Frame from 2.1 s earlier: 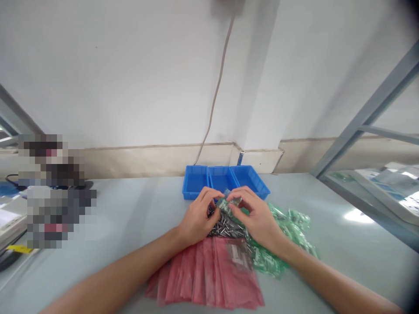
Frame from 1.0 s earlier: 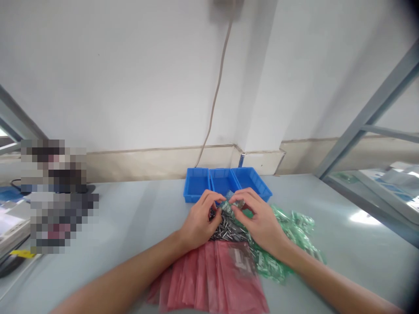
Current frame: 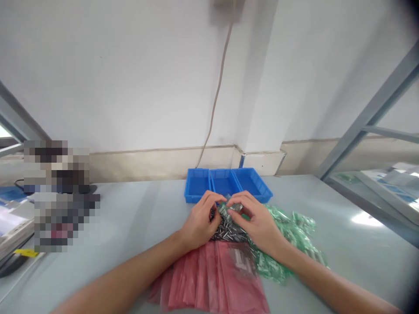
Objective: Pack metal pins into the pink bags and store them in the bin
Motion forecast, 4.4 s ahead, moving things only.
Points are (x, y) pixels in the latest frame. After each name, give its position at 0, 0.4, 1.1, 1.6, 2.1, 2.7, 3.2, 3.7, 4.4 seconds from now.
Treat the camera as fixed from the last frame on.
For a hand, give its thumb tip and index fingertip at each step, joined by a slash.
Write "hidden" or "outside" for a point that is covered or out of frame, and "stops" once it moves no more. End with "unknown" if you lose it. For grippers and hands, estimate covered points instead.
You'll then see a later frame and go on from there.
small green bag of metal pins: (224, 210) (224, 210) (224, 202) stops
left hand: (216, 211)/(228, 202) (219, 212)/(228, 203) (219, 203)/(223, 205) (222, 205)/(225, 207) (218, 206)/(221, 195) (222, 210)/(225, 197) (222, 209)/(226, 198) (222, 209)/(225, 196) (220, 208)/(223, 193)

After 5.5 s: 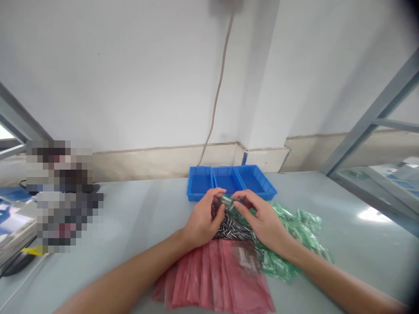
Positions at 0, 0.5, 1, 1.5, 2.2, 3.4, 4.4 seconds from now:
left hand: (223, 207)/(226, 191) (222, 204)/(225, 191) (218, 205)/(228, 193) (221, 208)/(226, 192) (222, 201)/(225, 206) (224, 203)/(227, 203) (223, 201)/(220, 215)

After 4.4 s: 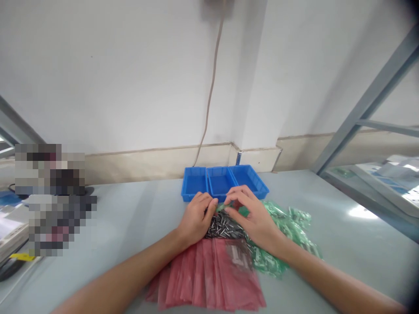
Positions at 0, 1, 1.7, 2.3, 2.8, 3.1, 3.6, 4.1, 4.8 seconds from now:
small green bag of metal pins: (221, 207) (245, 187) hidden hidden (243, 187) stops
left hand: (217, 200)/(214, 214) (217, 202)/(218, 209) (217, 202)/(219, 210) stops
right hand: (230, 206)/(226, 206) (248, 184)/(242, 185) (243, 185)/(242, 182) (242, 187)/(240, 184) (236, 199)/(236, 200) (231, 211)/(235, 211) (231, 215)/(233, 210) (232, 214)/(235, 210) (229, 206)/(236, 206)

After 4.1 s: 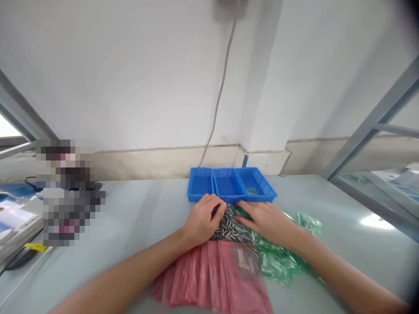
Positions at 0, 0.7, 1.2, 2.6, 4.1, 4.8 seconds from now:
small green plastic bag: hidden (244, 203) (232, 206) (232, 207) (231, 207) (231, 204)
left hand: (225, 204)/(225, 212) (228, 208)/(228, 212) (230, 211)/(230, 214) (227, 209)/(228, 209) (227, 208)/(227, 208) (226, 205)/(224, 209)
right hand: (238, 216)/(241, 212) (235, 208)/(242, 208) (234, 207)/(234, 203) (238, 206)/(235, 210) stops

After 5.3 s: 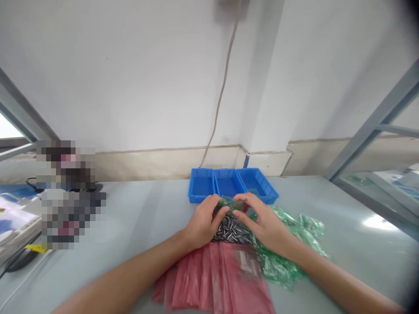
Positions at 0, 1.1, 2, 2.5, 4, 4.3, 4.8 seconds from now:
right hand: (236, 209)/(233, 201) (240, 207)/(235, 199) (237, 209)/(234, 211) (238, 208)/(239, 216) stops

